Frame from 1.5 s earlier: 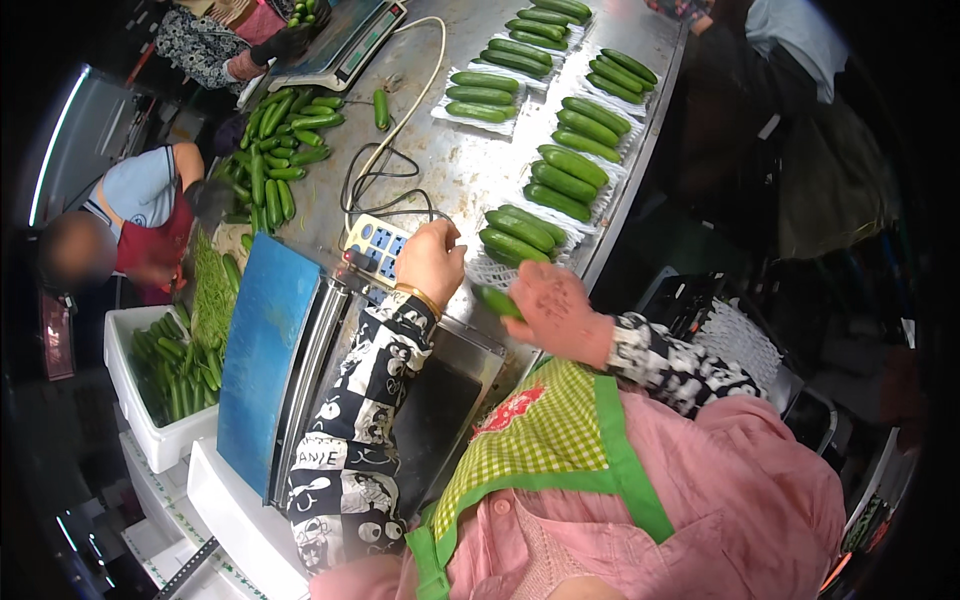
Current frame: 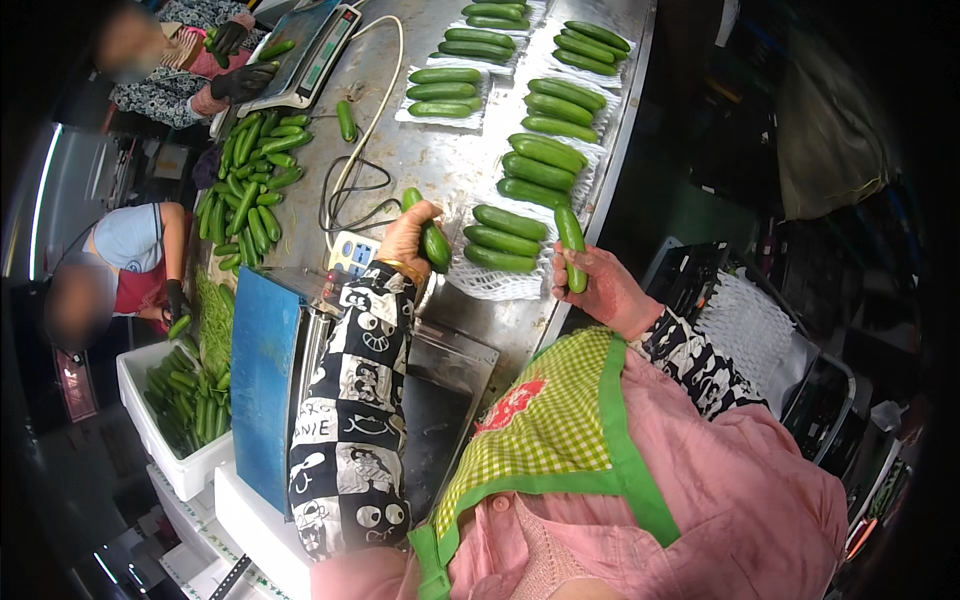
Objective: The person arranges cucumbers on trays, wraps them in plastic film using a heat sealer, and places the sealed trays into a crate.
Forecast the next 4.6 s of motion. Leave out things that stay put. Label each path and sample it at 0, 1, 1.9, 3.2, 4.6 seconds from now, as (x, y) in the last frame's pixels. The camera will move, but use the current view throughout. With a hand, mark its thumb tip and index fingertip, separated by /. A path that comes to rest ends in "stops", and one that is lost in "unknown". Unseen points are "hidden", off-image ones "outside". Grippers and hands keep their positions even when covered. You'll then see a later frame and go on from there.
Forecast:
green cucumber: (571, 247) (549, 261) (499, 251) (501, 242) (503, 232)
green cucumber: (432, 240) (462, 260) (463, 277) (456, 286) (526, 281)
green cucumber: (413, 213) (440, 245) (436, 264) (431, 272) (474, 263)
left hand: (434, 206)/(428, 210) (472, 246)/(460, 248) (469, 256)/(463, 262) (464, 263)/(459, 266) (487, 268)/(472, 242)
right hand: (571, 252)/(557, 251) (541, 268)/(545, 276) (518, 269)/(509, 246) (516, 265)/(515, 238) (542, 291)/(529, 282)

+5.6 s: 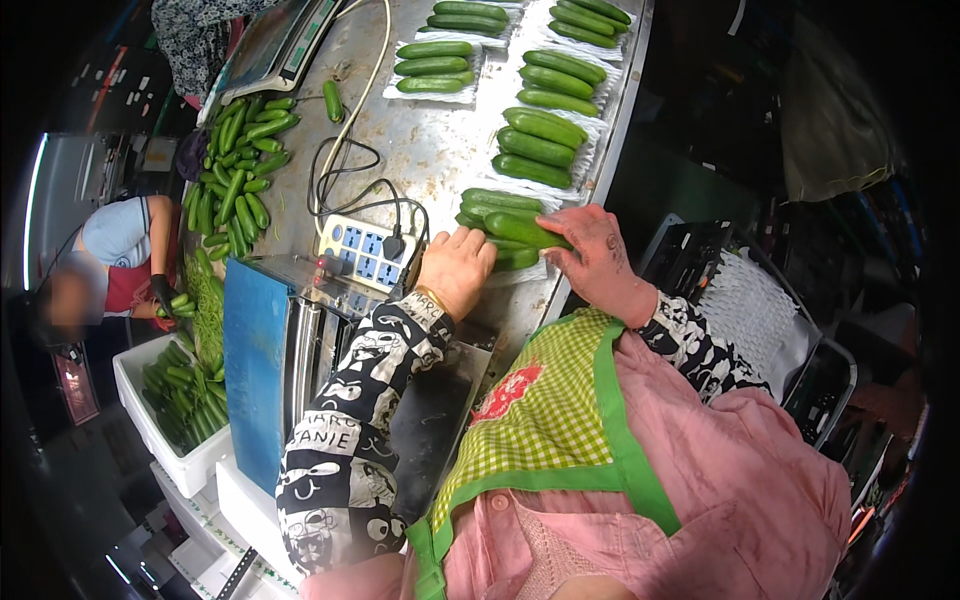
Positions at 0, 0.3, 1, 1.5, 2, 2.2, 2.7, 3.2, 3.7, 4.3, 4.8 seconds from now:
foam-net-lined tray of cucumbers: (501, 234) (501, 234) (501, 234) (505, 233) (501, 233) (506, 236) (472, 241) (260, 390) (266, 387) (257, 403) (257, 405)
green cucumber: (498, 214) (498, 214) (498, 214) (503, 214) (495, 214) (498, 217) (445, 221) (226, 399) (240, 398) (232, 419) (232, 422)
green cucumber: (526, 231) (494, 233) (501, 234) (506, 236) (505, 237) (510, 240) (481, 239) (266, 373) (275, 368) (268, 378) (269, 379)
green cucumber: (506, 258) (497, 257) (501, 258) (507, 261) (508, 261) (514, 264) (492, 268) (290, 381) (292, 379) (284, 393) (284, 394)
left hand: (479, 266)/(485, 258) (475, 273)/(467, 270) (486, 276)/(437, 178) (490, 284)/(436, 189) (487, 285)/(451, 178) (490, 289)/(466, 184) (472, 303)/(423, 191) (301, 414)/(228, 374) (304, 404)/(243, 368) (282, 408)/(254, 394) (312, 407)/(297, 404)
right hand: (547, 255)/(541, 223) (521, 252)/(508, 223) (545, 289)/(569, 198) (565, 243)/(569, 213) (558, 240)/(559, 221) (561, 244)/(557, 226) (554, 239)/(538, 208) (292, 338)/(278, 326) (293, 324)/(281, 319) (296, 383)/(268, 387) (298, 385)/(269, 393)

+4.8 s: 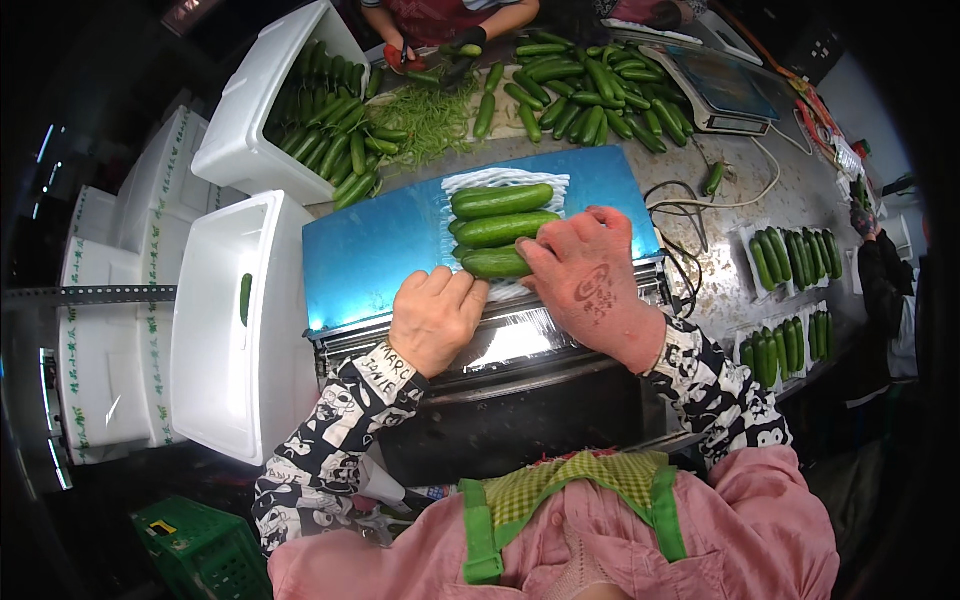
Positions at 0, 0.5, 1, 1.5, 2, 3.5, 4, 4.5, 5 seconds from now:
foam-net-lined tray of cucumbers: (502, 232) (504, 237) (506, 238) (511, 240) (494, 229) (508, 254) stops
green cucumber: (502, 201) (503, 204) (504, 204) (509, 209) hidden (479, 223) (505, 213) stops
green cucumber: (504, 229) (504, 233) (506, 232) (512, 238) (480, 219) (482, 249) (509, 240) stops
green cucumber: (502, 262) (499, 273) (511, 268) (524, 274) (487, 243) (511, 288) (520, 273) stops
clear plastic wrap film: (502, 334) (502, 334) (502, 334) (502, 334) (502, 334) (502, 334) (512, 343) (515, 333) (530, 328)
left hand: (474, 306)/(480, 285) (469, 308)/(477, 294) (474, 304)/(481, 291) (505, 319)/(529, 299) (511, 306)/(515, 290) (508, 329)/(520, 302) (364, 354)/(375, 338) (408, 350)/(416, 335) (411, 344)/(416, 339)
right hand: (540, 281)/(524, 246) (536, 285)/(518, 262) (569, 293)/(567, 288) (578, 316)/(577, 295) (487, 256)/(488, 204) (482, 253)/(488, 191) (670, 307)/(651, 297) (639, 304)/(621, 304) (657, 308)/(649, 302)

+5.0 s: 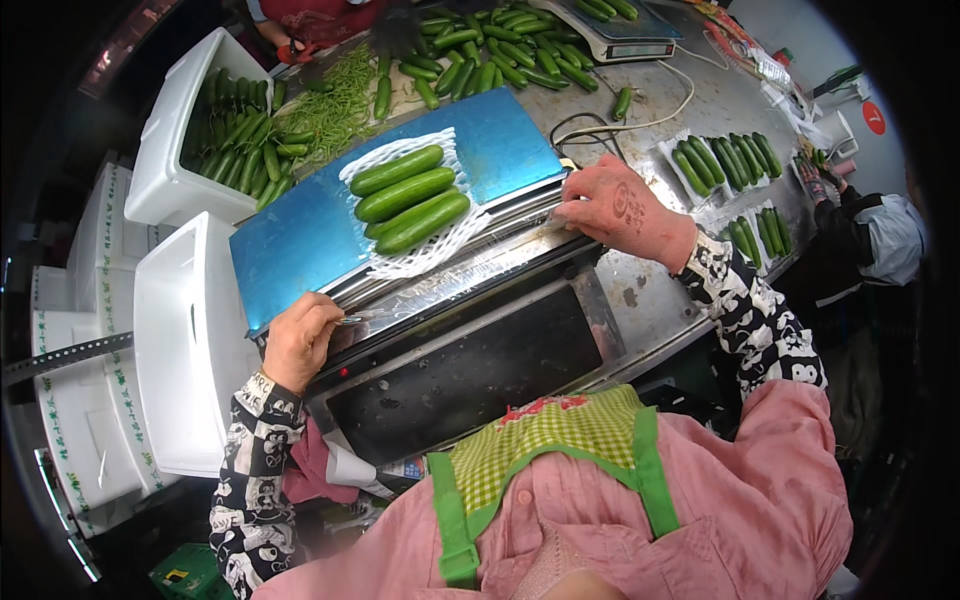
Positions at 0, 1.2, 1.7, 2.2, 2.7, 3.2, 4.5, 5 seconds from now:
foam-net-lined tray of cucumbers: (411, 202) (411, 202) (400, 210) (403, 214) (405, 214) (401, 217) (524, 410) (506, 430)
green cucumber: (398, 169) (398, 169) (388, 183) (393, 190) (394, 190) (393, 193) (505, 401) hidden
green cucumber: (405, 195) (405, 195) (398, 210) (404, 216) (405, 216) (405, 219) (531, 417) (512, 440)
green cucumber: (422, 225) (422, 225) (416, 231) (419, 238) (418, 240) (418, 239) (552, 431) (540, 442)
clear plastic wrap film: (458, 277) (399, 184) (389, 207) (390, 215) (390, 212) (392, 210) (514, 407) (506, 438)
left hand: (336, 320)/(337, 313) (342, 170)/(316, 147) (320, 196)/(327, 205) (316, 206)/(328, 209) (331, 228)/(332, 221) (331, 209)/(330, 233) (469, 401)/(475, 383) (514, 419)/(517, 386)
right hand: (579, 223)/(567, 217) (456, 140)/(449, 125) (461, 166)/(461, 160) (452, 164)/(459, 157) (456, 165)/(461, 156) (453, 160)/(455, 158) (543, 341)/(528, 331) (472, 357)/(448, 331)

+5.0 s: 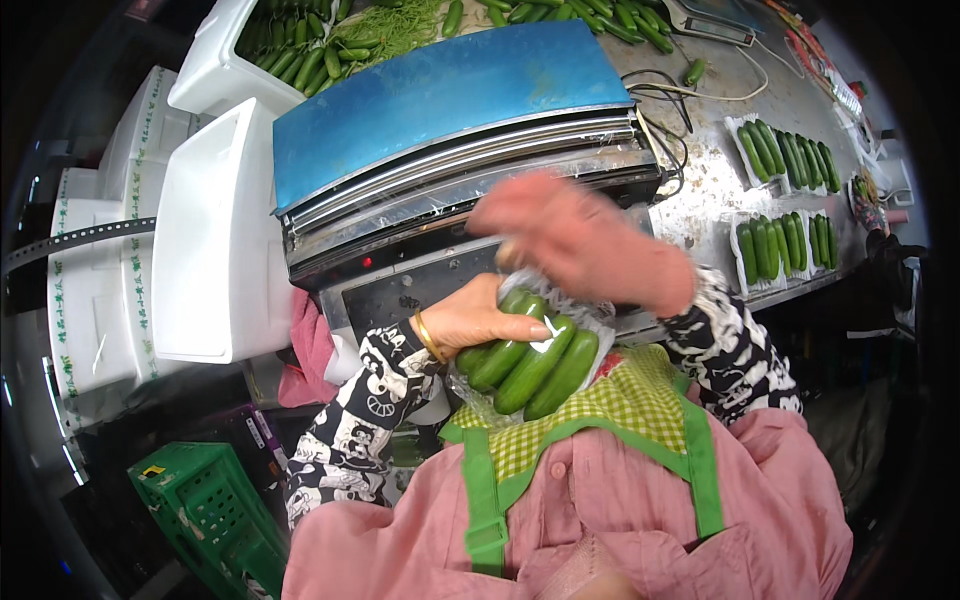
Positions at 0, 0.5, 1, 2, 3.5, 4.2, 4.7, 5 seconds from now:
foam-net-lined tray of cucumbers: (528, 354) (481, 370) (440, 370) (440, 502) (369, 524) (364, 526) (363, 516) (372, 523)
green cucumber: (533, 366) (499, 387) (475, 389) (499, 428) hidden hidden hidden hidden
green cucumber: (562, 375) (533, 389) (530, 397) (524, 414) hidden hidden hidden hidden
clear plastic wrap film: (533, 345) (469, 362) (412, 377) (406, 554) (362, 534) (359, 532) (360, 519) (370, 524)
left hand: (541, 339)/(549, 308) (494, 361)/(482, 282) (440, 348)/(405, 320) (446, 452)/(407, 431) (397, 514)/(374, 520) (370, 491)/(360, 486) (388, 483)/(378, 485) (388, 491)/(372, 493)
right hand: (510, 252)/(488, 219) (517, 319)/(503, 300) (467, 352)/(484, 277) (430, 431)/(415, 410) (379, 508)/(373, 495) (392, 480)/(380, 472) (372, 458)/(364, 459) (370, 487)/(356, 485)

